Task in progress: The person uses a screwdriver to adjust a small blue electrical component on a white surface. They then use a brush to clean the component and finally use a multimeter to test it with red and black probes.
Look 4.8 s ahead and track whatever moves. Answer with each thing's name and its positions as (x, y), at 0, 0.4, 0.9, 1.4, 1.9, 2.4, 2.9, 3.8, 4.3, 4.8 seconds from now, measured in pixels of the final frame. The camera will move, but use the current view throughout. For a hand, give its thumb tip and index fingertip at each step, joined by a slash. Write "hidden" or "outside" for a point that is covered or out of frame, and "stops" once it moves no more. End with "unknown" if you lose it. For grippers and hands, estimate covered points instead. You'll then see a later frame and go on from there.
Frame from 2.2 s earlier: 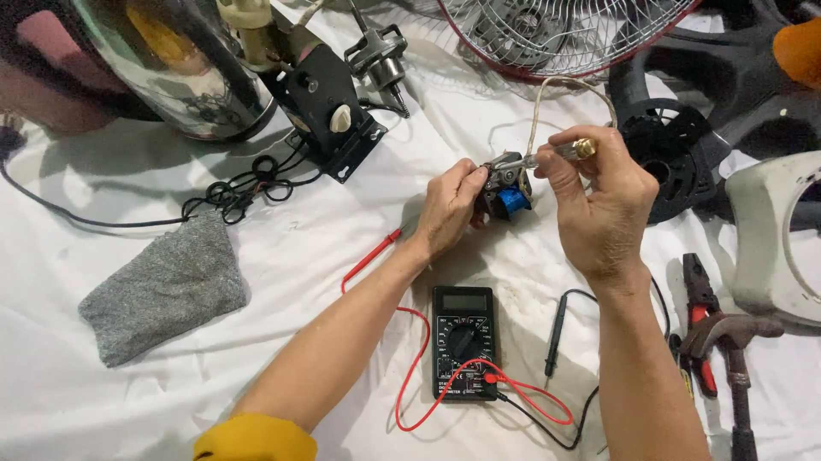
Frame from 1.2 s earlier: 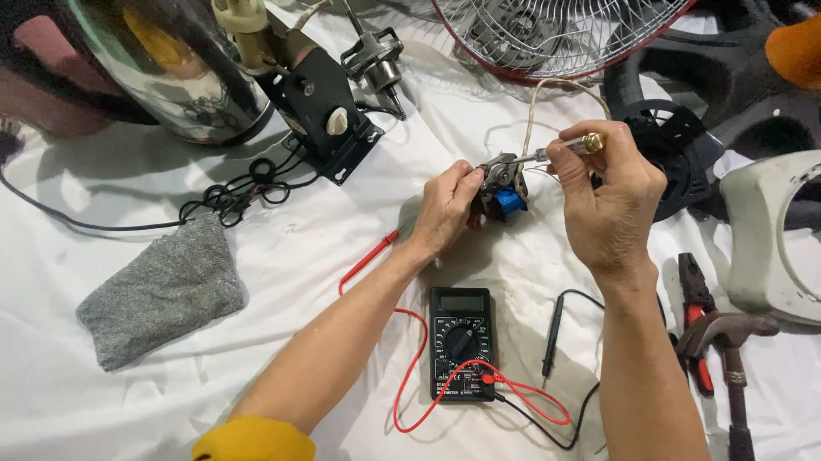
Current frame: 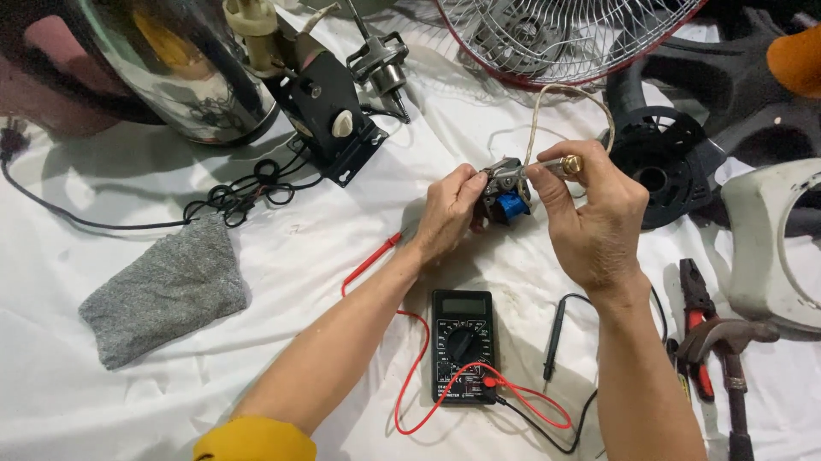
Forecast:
clear-handled tester screwdriver: (541, 168) (545, 166) (546, 164) (552, 159) (556, 159) (566, 163) (557, 168) (552, 173) (546, 177) (533, 184)
right hand: (533, 164)/(545, 161) (543, 160)/(553, 156) (546, 156)/(557, 151) (559, 149)/(569, 149) (562, 146)/(572, 149) (567, 146)/(580, 154) (553, 151)/(569, 157) (550, 156)/(564, 162) (535, 169)/(549, 168) (515, 180)/(525, 175)

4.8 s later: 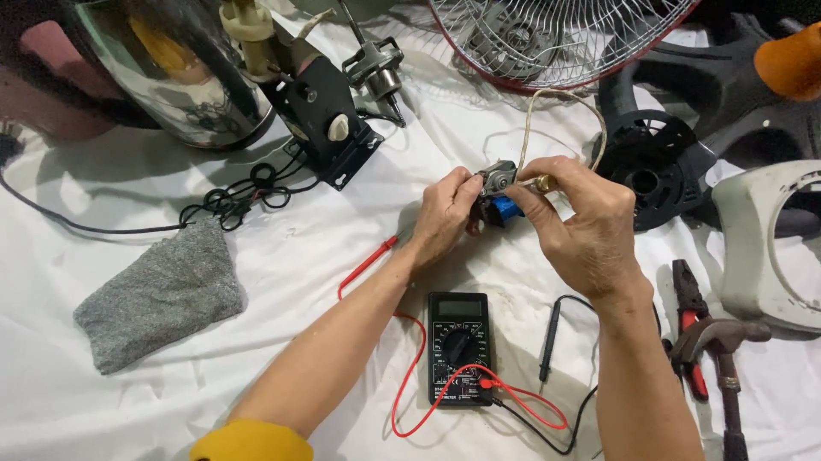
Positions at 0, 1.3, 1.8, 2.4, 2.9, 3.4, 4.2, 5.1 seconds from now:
clear-handled tester screwdriver: (526, 186) (524, 191) (533, 202) (529, 215) (525, 206) (538, 205) (525, 213) (538, 215)
right hand: (509, 181)/(518, 177) (514, 193)/(513, 179) (545, 214)/(529, 194) (520, 215)/(547, 220) (527, 221)/(526, 202) (537, 212)/(545, 198) (521, 223)/(528, 209) (539, 221)/(546, 211)

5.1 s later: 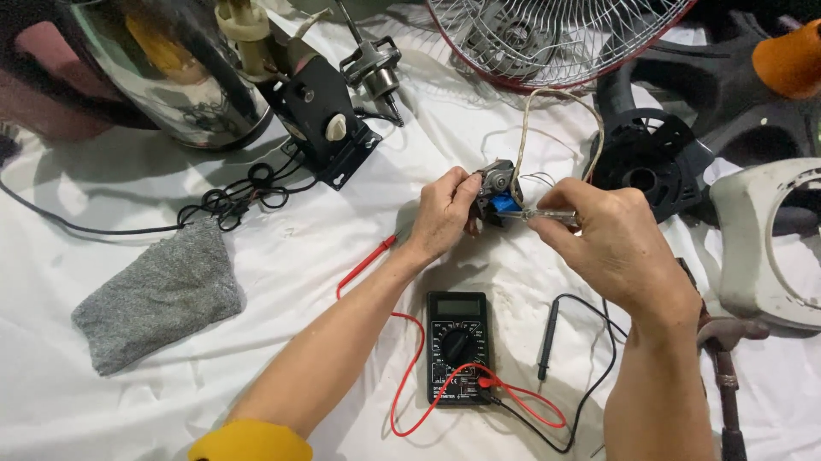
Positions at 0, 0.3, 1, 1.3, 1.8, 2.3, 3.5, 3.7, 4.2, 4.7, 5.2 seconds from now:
clear-handled tester screwdriver: (536, 215) (537, 215) (537, 218) (540, 208) (568, 203) (563, 193) (555, 187) (553, 186) (564, 180) (557, 172) (549, 173)
right hand: (537, 221)/(545, 211) (537, 221)/(542, 214) (533, 222)/(539, 215) (536, 217)/(544, 201) (567, 217)/(574, 194) (562, 202)/(569, 187) (544, 188)/(556, 178) (540, 187)/(555, 180) (554, 178)/(574, 170) (548, 171)/(566, 165) (541, 177)/(552, 167)

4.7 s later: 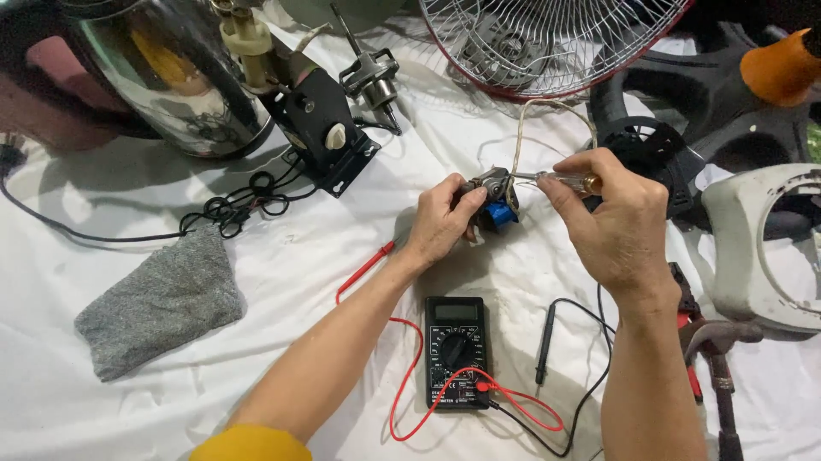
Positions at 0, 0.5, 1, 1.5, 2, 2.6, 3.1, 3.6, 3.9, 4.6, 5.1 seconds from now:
clear-handled tester screwdriver: (552, 178) (543, 179) (540, 183) (530, 191) (535, 188) (531, 190) (547, 181) (567, 182) (562, 182) (566, 188) (568, 190)
right hand: (543, 177)/(560, 171) (536, 183)/(547, 174) (536, 190)/(544, 177) (525, 196)/(530, 182) (534, 195)/(538, 182) (525, 199)/(533, 178) (536, 189)/(550, 177) (559, 181)/(574, 175) (552, 181)/(566, 175) stops

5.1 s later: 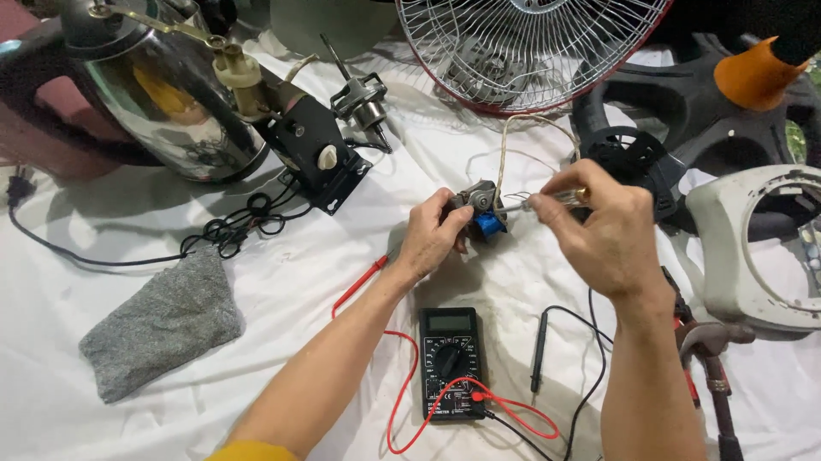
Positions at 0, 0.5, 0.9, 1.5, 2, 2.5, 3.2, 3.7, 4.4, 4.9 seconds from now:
small motor with blue coil: (481, 211) (480, 214) (480, 214) (477, 214) (479, 214) (481, 213) (480, 213) (495, 232) (511, 277) (504, 279)
clear-handled tester screwdriver: (545, 201) (518, 206) (510, 205) (501, 208) (513, 197) (514, 199) (519, 204) (591, 204) (591, 259) (568, 253)
left hand: (471, 208)/(466, 220) (456, 201)/(465, 219) (454, 202)/(461, 217) (459, 202)/(466, 219) (468, 206)/(458, 219) (467, 205)/(464, 217) (468, 205)/(464, 218) (488, 253)/(488, 224) (470, 295)/(496, 277) (496, 317)/(515, 243)
right hand: (532, 198)/(543, 192) (511, 208)/(517, 199) (506, 205)/(511, 195) (494, 213)/(496, 199) (507, 201)/(513, 191) (503, 205)/(507, 191) (514, 206)/(515, 194) (578, 204)/(591, 193) (579, 254)/(591, 252) (558, 249)/(566, 243)

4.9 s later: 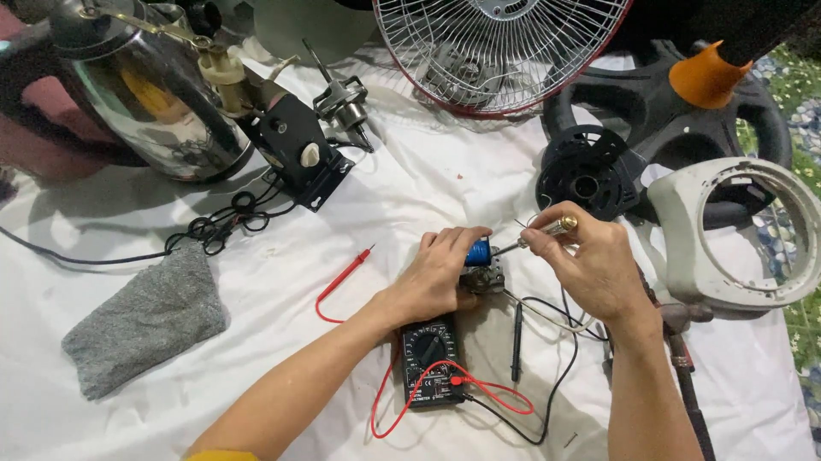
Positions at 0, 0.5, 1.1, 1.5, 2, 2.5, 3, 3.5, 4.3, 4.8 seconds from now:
small motor with blue coil: (480, 266) (456, 237) stops
clear-handled tester screwdriver: (535, 237) (511, 202) (508, 198) (504, 185) (477, 178) (476, 177) (472, 179) (462, 186) stops
left hand: (473, 303)/(489, 232) (459, 274)/(462, 202) (460, 276)/(447, 204) (456, 275)/(448, 206) (446, 265)/(448, 211) (444, 265)/(450, 213) stops
right hand: (526, 233)/(533, 228) (506, 208)/(503, 192) (503, 190)/(503, 189) (513, 181)/(511, 159) (482, 165)/(480, 145) (487, 150)/(481, 139) (480, 158)/(480, 138) (467, 165)/(467, 147) stops

